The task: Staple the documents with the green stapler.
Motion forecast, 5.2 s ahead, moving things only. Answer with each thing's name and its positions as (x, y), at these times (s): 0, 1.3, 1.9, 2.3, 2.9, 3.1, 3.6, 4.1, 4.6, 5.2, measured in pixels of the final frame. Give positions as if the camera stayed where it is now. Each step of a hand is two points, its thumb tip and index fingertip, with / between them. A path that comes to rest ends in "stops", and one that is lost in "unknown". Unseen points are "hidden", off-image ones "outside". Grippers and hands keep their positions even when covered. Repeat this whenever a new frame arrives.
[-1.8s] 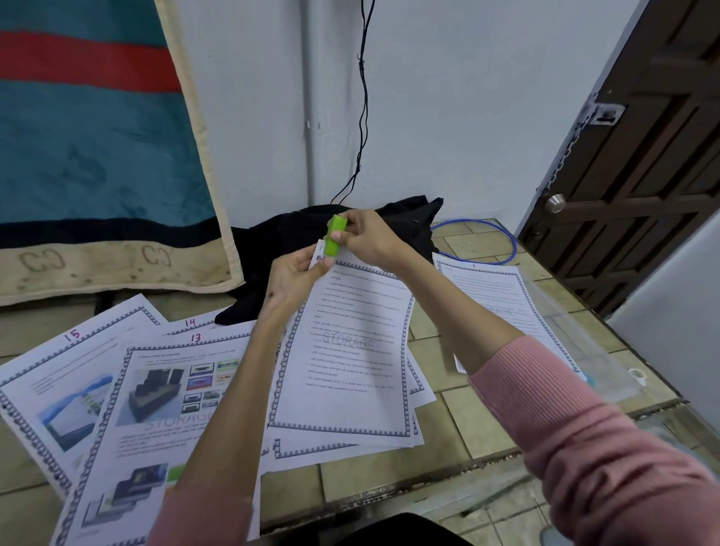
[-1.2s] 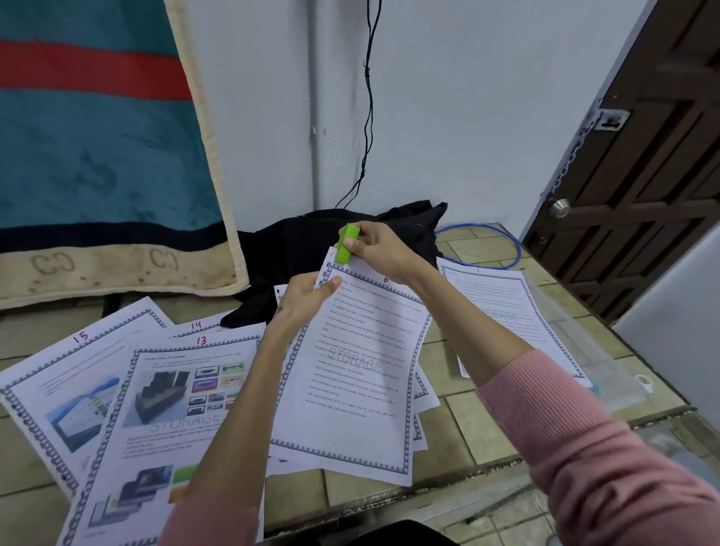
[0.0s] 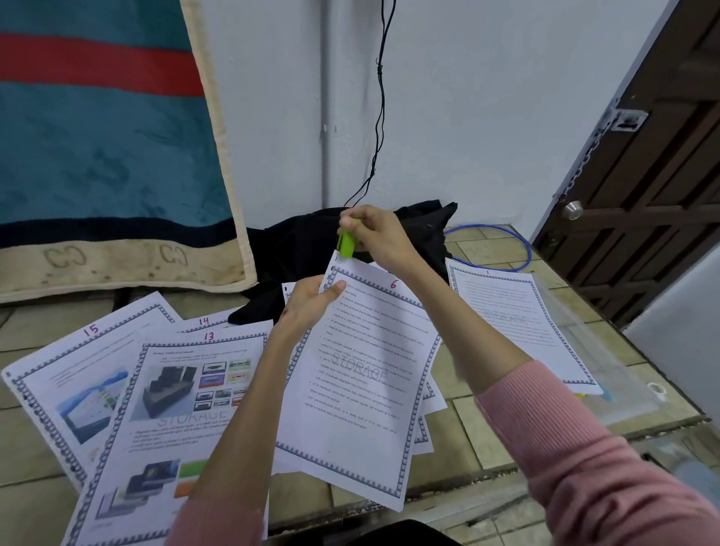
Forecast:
green stapler: (347, 242) (354, 234) hidden hidden hidden hidden hidden (387, 252) (400, 270) (585, 351)
left hand: (344, 279)/(352, 288) (345, 285)/(354, 288) (349, 280)/(358, 287) (355, 283)/(360, 295) (358, 279)/(357, 295) (362, 281)/(359, 301) (360, 282)/(359, 302) (335, 288)/(343, 293) (346, 288)/(352, 295) (352, 288)/(354, 295)
right hand: (343, 218)/(341, 218) (353, 209)/(345, 225) (370, 209)/(352, 245) (357, 210)/(354, 246) (357, 213)/(350, 250) (360, 216)/(352, 254) (359, 217)/(354, 253) (394, 234)/(384, 244) (400, 285)/(400, 262) (581, 360)/(594, 352)

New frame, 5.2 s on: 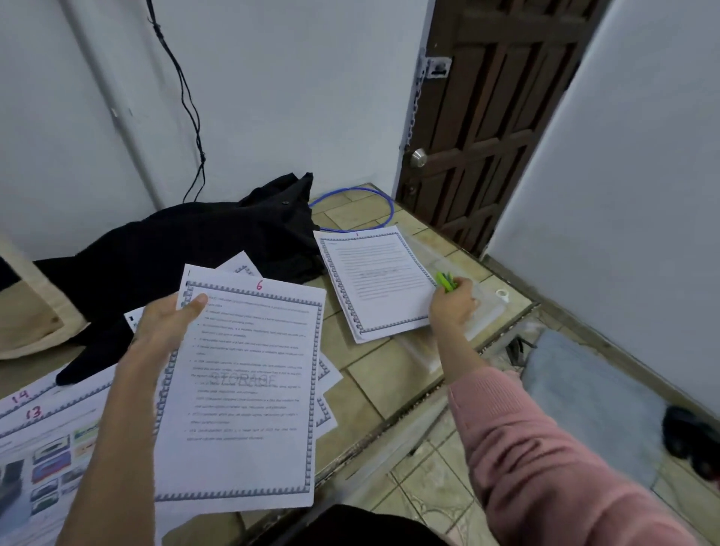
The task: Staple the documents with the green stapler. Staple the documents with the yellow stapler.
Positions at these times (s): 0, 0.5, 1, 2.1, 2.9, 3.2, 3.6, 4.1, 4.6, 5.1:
yellow stapler: (447, 324) (447, 324) hidden (228, 246) (200, 246) (185, 249) (180, 244) (252, 271) (300, 288) (311, 311)
document set numbered 6: (243, 379) (247, 381) (242, 388) (228, 389) (224, 391) (225, 389) (219, 390) (228, 391) (189, 399) (164, 381)
left hand: (206, 295)/(214, 301) (214, 296)/(220, 303) (210, 302)/(217, 308) (201, 294)/(214, 298) (202, 292)/(215, 295) (209, 286)/(203, 315) (203, 286)/(206, 301) (206, 292)/(210, 312) (135, 313)/(148, 314) (80, 307)/(93, 307)
right hand: (445, 291)/(454, 281) (470, 303)/(472, 306) (446, 321)/(454, 326) (231, 214)/(220, 235) (211, 207)/(202, 233) (199, 208)/(182, 251) (192, 205)/(183, 248) (187, 214)/(185, 253) (300, 291)/(311, 276) (231, 349)/(231, 347)

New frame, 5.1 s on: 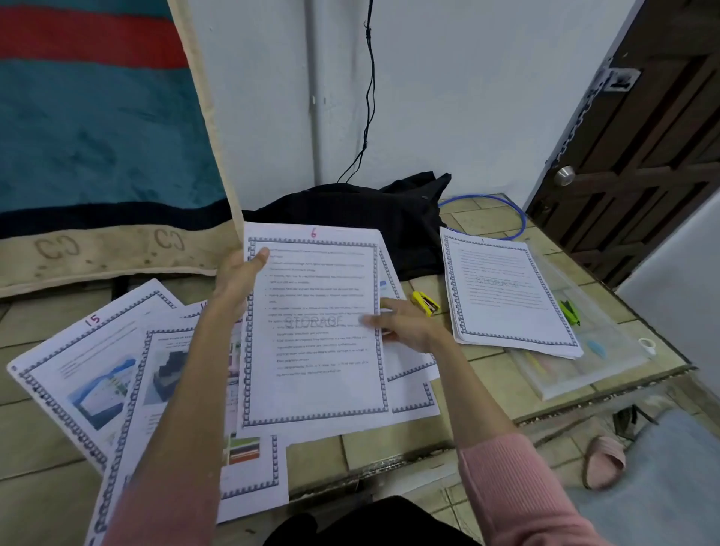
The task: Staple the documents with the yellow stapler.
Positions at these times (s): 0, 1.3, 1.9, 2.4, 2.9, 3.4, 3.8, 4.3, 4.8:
document set numbered 6: (314, 323) (511, 285) (480, 289) stops
text page numbered 11: (413, 400) (413, 400) (413, 400) (413, 400) (413, 400) (276, 344) (245, 318) (194, 312) (330, 309)
page 12 with blue table: (403, 351) (403, 351) (356, 315) (354, 317) (354, 314) (361, 313) (373, 322) (353, 332) (381, 393)
left hand: (267, 248)/(273, 250) (429, 278)/(429, 262) (275, 326)/(265, 306) (283, 328)/(275, 308) (297, 313)/(285, 300) (249, 295)/(241, 293) (226, 286)/(223, 287) (178, 270)/(178, 268) (284, 282)/(282, 295)
right hand: (361, 314)/(358, 313) (482, 275)/(487, 264) (314, 322)/(314, 302) (358, 304)/(379, 283) (369, 307)/(401, 285) (336, 300)/(334, 285) (337, 314)/(340, 294) (328, 264)/(286, 299) (380, 302)/(380, 293)

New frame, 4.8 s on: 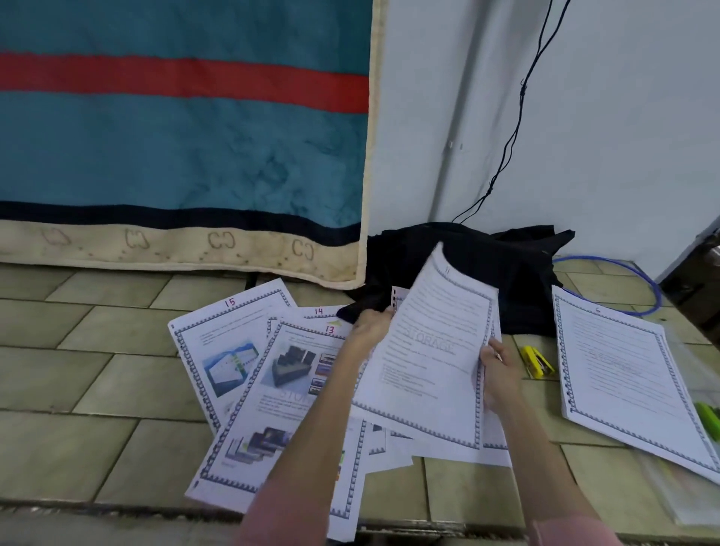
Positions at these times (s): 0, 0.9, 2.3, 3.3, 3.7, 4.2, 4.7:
text page numbered 11: (433, 347) (463, 351) (336, 360) (402, 378) (348, 369) (288, 378) (356, 259)
page 12 with blue table: (478, 450) (437, 459) (312, 485) (333, 483) (340, 483) hidden hidden
picture page numbered 14: (385, 450) (385, 450) (385, 450) (274, 375) (235, 380) (228, 284) (289, 137)
picture page numbered 15: (231, 352) (231, 352) (231, 352) (231, 352) (187, 332) (208, 322) (258, 204)
left hand: (393, 310)/(385, 321) (279, 357)/(250, 343) (299, 333)/(306, 318) (241, 321)/(239, 325) (211, 340)/(198, 339) (229, 346)/(225, 340) (308, 250)/(296, 232)
right hand: (481, 352)/(480, 342) (502, 329)/(506, 319) (367, 345)/(372, 328) (424, 346)/(413, 336) (368, 342)/(374, 329) (309, 351)/(318, 322) (392, 260)/(397, 241)

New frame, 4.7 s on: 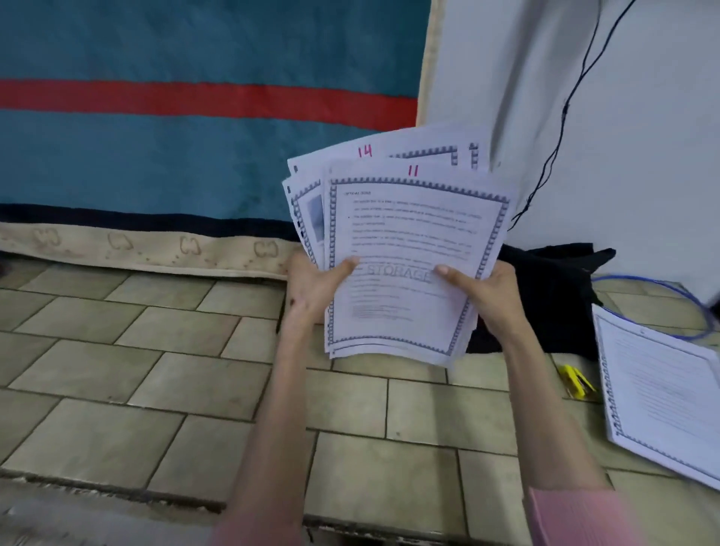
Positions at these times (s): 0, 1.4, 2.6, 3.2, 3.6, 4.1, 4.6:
yellow stapler: (577, 383) (577, 383) (577, 383) (573, 364) (528, 236) (505, 251) (499, 261)
text page numbered 11: (405, 268) (448, 313) (471, 344) (475, 358) (487, 377) (489, 383) (491, 389)
left hand: (358, 258)/(348, 241) (419, 313)/(410, 304) (453, 280)/(458, 282) (467, 295)/(466, 296) (487, 309)/(485, 310) (493, 313)/(491, 317) (496, 318)/(494, 322)
right hand: (438, 270)/(444, 252) (470, 339)/(481, 320) (492, 371)/(499, 350) (583, 370)/(583, 365) (530, 221)/(513, 227) (522, 226)/(492, 242) (514, 237)/(483, 261)

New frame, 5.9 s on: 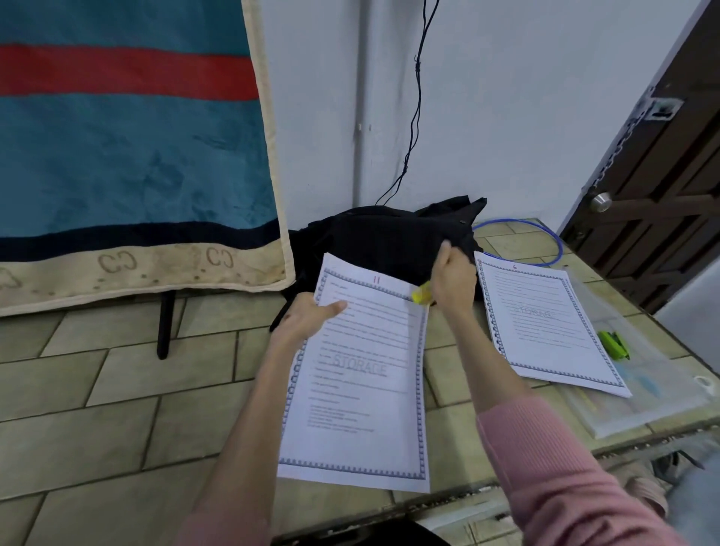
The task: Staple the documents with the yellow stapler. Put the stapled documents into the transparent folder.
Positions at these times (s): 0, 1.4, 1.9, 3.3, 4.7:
yellow stapler: (423, 294) hidden (419, 347) hidden (419, 343)
text page numbered 11: (359, 367) (458, 306) (544, 309) (452, 356) (328, 405)
left hand: (347, 302)/(343, 306) (420, 315)/(419, 304) (512, 305)/(501, 300) (415, 339)/(409, 324) (415, 350)/(411, 325)
right hand: (453, 242)/(443, 258) (512, 316)/(507, 325) (593, 315)/(610, 301) (481, 330)/(488, 314) (522, 334)/(510, 321)

